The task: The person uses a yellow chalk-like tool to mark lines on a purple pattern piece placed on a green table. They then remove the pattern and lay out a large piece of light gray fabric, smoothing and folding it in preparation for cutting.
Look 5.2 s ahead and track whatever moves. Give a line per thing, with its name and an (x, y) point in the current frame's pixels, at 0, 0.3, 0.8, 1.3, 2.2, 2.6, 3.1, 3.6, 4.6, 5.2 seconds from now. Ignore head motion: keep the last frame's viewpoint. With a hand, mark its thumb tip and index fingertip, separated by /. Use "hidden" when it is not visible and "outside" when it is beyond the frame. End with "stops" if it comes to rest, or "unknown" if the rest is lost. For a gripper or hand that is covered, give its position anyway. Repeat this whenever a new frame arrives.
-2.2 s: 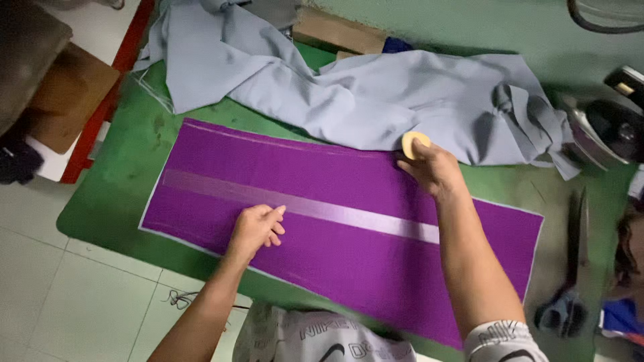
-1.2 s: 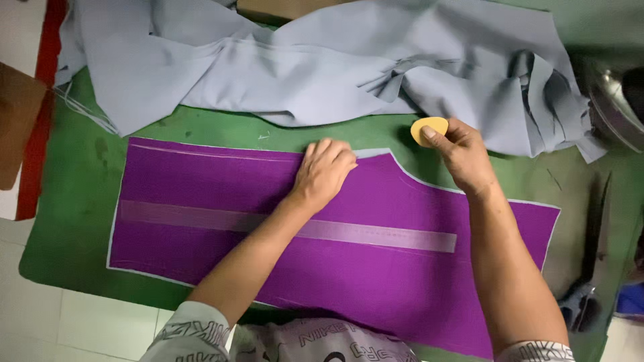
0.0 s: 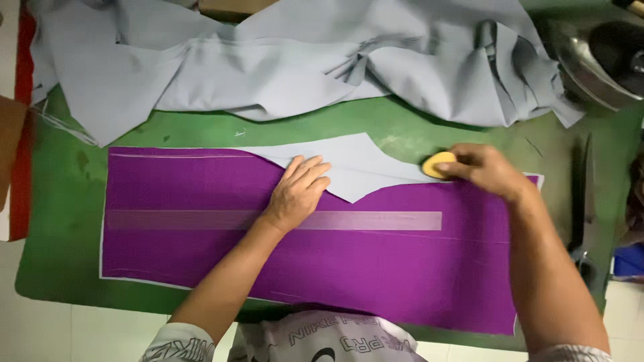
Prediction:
yellow tailor's chalk: (439, 165) (497, 179) (527, 167) (535, 169) (550, 175) (546, 177) (488, 175) (437, 168) (391, 149) (391, 148)
long clear plastic ruler: (274, 220) (274, 220) (272, 218) (293, 201) (376, 192) (356, 186) (357, 183) (365, 179) (355, 158) (370, 181)
purple fabric pattern piece: (317, 243) (319, 242) (319, 230) (322, 230) (326, 233) (325, 228) (336, 229) (334, 236) (334, 229) (331, 229)
left hand: (328, 188)/(329, 186) (329, 184)/(335, 181) (239, 248)/(247, 216) (256, 213)/(266, 200) (350, 196)/(341, 196) (346, 191)/(326, 194) (347, 184)/(332, 187) (350, 176)/(335, 178) (340, 147)/(328, 146) (376, 188)/(362, 184)
right hand: (444, 171)/(445, 170) (497, 189)/(499, 194) (530, 173)/(534, 182) (537, 178)/(540, 185) (553, 183)/(546, 163) (557, 183)/(549, 173) (493, 183)/(489, 172) (442, 175)/(440, 164) (390, 160)/(396, 149) (393, 157)/(398, 147)

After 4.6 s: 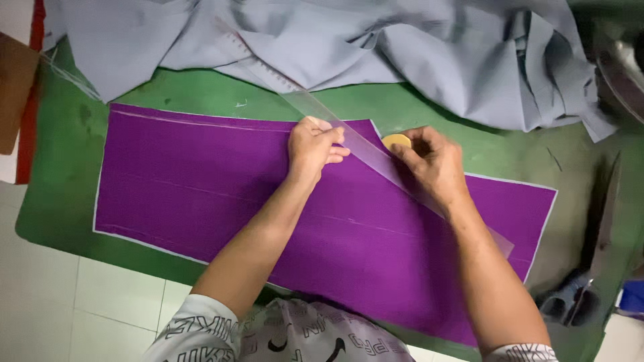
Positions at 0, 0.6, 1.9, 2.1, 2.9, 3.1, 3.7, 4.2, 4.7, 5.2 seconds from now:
yellow tailor's chalk: (396, 142) (397, 140) (379, 119) (379, 125) (370, 115) (370, 115) (330, 121) (234, 117) (166, 109) (90, 98)
long clear plastic ruler: (357, 146) (369, 172) (388, 225) (294, 218) (208, 150) (203, 147) (199, 143) (203, 138) (179, 130) (191, 130)
purple fabric pattern piece: (327, 217) (323, 217) (321, 211) (319, 212) (310, 213) (310, 212) (310, 212) (293, 211) (278, 212) (260, 211)
left hand: (344, 133)/(333, 130) (374, 181)/(361, 175) (387, 228)/(378, 221) (270, 224)/(262, 208) (167, 154)/(157, 156) (159, 148)/(150, 151) (162, 143)/(148, 142) (159, 139)/(150, 144) (124, 124)/(118, 127) (130, 126)/(126, 127)
right hand: (394, 153)/(402, 143) (397, 151)/(405, 141) (381, 128)/(390, 119) (378, 138)/(383, 128) (372, 127)/(374, 110) (374, 127)/(375, 110) (337, 129)/(334, 120) (240, 124)/(235, 115) (172, 118)/(166, 107) (92, 101)/(83, 88)

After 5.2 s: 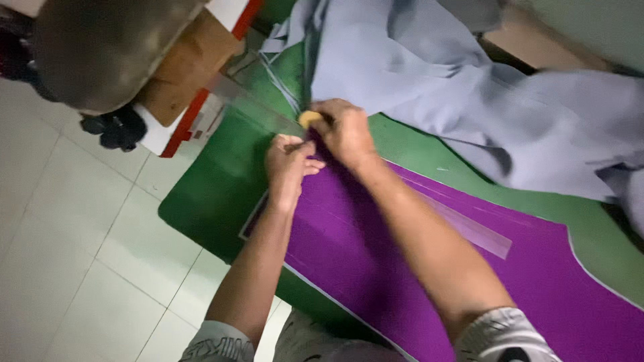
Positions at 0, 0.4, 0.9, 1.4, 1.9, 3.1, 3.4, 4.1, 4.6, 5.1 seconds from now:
yellow tailor's chalk: (309, 120) (445, 240) (565, 320) (564, 277) hidden hidden (594, 253) (568, 227) (577, 227) (573, 226)
long clear plastic ruler: (347, 161) (336, 206) (471, 258) (443, 254) (443, 254) (443, 254) (443, 254) (428, 247) (379, 219) (421, 220)
purple fabric pattern piece: (433, 282) (450, 295) (450, 295) (450, 295) (454, 290) (477, 315) (471, 314) (458, 293) (454, 288) (458, 292)
left hand: (314, 148)/(306, 146) (321, 200)/(312, 195) (337, 257)/(318, 249) (392, 231)/(384, 227) (517, 236)/(523, 216) (515, 268)/(522, 271) (511, 278)/(518, 275) (357, 226)/(379, 212) (327, 209)/(339, 195) (379, 203)/(373, 197)
right hand: (309, 123)/(308, 109) (437, 243)/(441, 238) (578, 327)/(573, 326) (561, 278)/(571, 279) (550, 243)/(557, 231) outside (580, 264)/(597, 250) (560, 243)/(566, 212) (573, 244)/(576, 220) (570, 238)/(572, 219)

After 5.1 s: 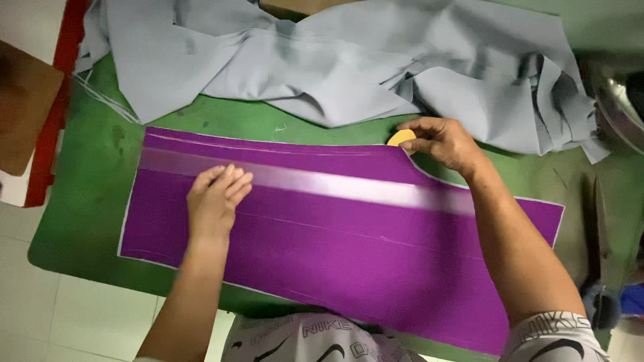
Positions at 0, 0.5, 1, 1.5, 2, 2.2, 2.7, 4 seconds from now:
yellow tailor's chalk: (401, 139) (405, 141) (345, 141) (273, 137) (209, 131) (173, 124) (110, 114) outside
long clear plastic ruler: (297, 181) (278, 167) (275, 165) (272, 162) (220, 154) (225, 155) (248, 160) (557, 288)
purple fabric pattern piece: (337, 231) (339, 237) (340, 231) (338, 232) (329, 230) (321, 230) (337, 228) (337, 228)
left hand: (232, 175)/(227, 172) (207, 162)/(196, 168) (207, 162)/(195, 167) (209, 159)/(201, 166) (145, 145)/(135, 153) (147, 142)/(142, 148) (151, 146)/(152, 142) (479, 338)/(471, 332)
right hand: (402, 150)/(399, 133) (409, 152)/(404, 136) (349, 150)/(346, 135) (277, 147)/(271, 134) (213, 141)/(207, 127) (179, 135)/(171, 122) (116, 123)/(115, 108) outside

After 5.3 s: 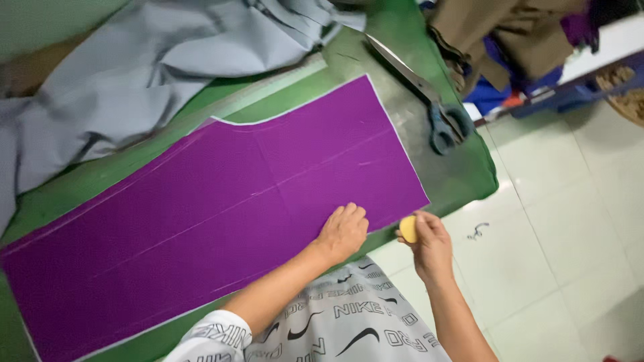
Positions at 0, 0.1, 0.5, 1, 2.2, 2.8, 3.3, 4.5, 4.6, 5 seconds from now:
yellow tailor's chalk: (409, 228) (419, 246) (423, 246) hidden (308, 204) (320, 186) (347, 187) (400, 165) (420, 166) (441, 177)
purple fabric pattern piece: (226, 213) (227, 210) (215, 216) (168, 231) (162, 238) stops
light gray cut fabric panel: hidden hidden (373, 200) (329, 178) stops
left hand: (365, 234)/(360, 234) (363, 233)/(359, 232) (294, 201)/(292, 194) (166, 290)/(153, 292) (325, 234)/(299, 195) (324, 219)/(310, 178) (331, 224)/(304, 172) (380, 209)/(367, 158) (380, 206)/(371, 164) (408, 209)/(401, 206)
right hand: (420, 221)/(417, 218) (436, 234)/(428, 237) (421, 225)/(419, 229) (415, 202)/(417, 205) (315, 211)/(317, 207) (315, 194)/(324, 194) (339, 203)/(347, 201) (397, 173)/(406, 174) (412, 173)/(422, 176) (438, 179)/(446, 169)

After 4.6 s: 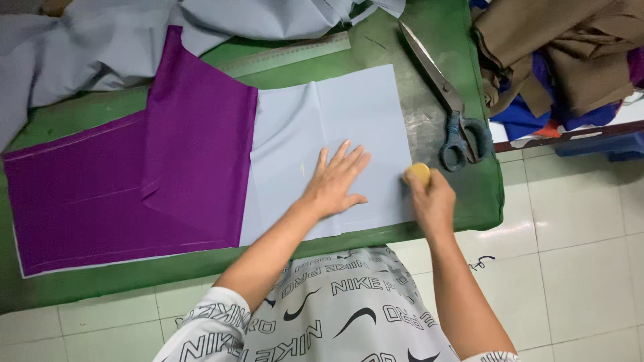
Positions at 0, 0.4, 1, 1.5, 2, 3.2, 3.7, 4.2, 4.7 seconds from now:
yellow tailor's chalk: (418, 174) (438, 192) (404, 188) (301, 167) (353, 170) (440, 185) (441, 185) hidden hidden
purple fabric pattern piece: (149, 178) (149, 178) (149, 178) (149, 178) (149, 178) (149, 178) (145, 177) (48, 200) (71, 201)
light gray cut fabric panel: (322, 151) (326, 158) (319, 156) (320, 151) (321, 158) (321, 158) (312, 163) (251, 170) (258, 178)
left hand: (366, 205)/(369, 159) (397, 216)/(391, 211) (286, 189)/(286, 187) (290, 185)/(290, 158) (303, 174)/(307, 151) (290, 177)/(270, 170) (267, 178)/(236, 158) outside (35, 193)/outside
right hand: (410, 180)/(420, 186) (436, 193)/(448, 185) (403, 191)/(409, 187) (298, 174)/(305, 180) (349, 179)/(358, 180) (425, 186)/(448, 186) (385, 153)/(412, 156) (397, 162)/(418, 157) (381, 131)/(391, 128)

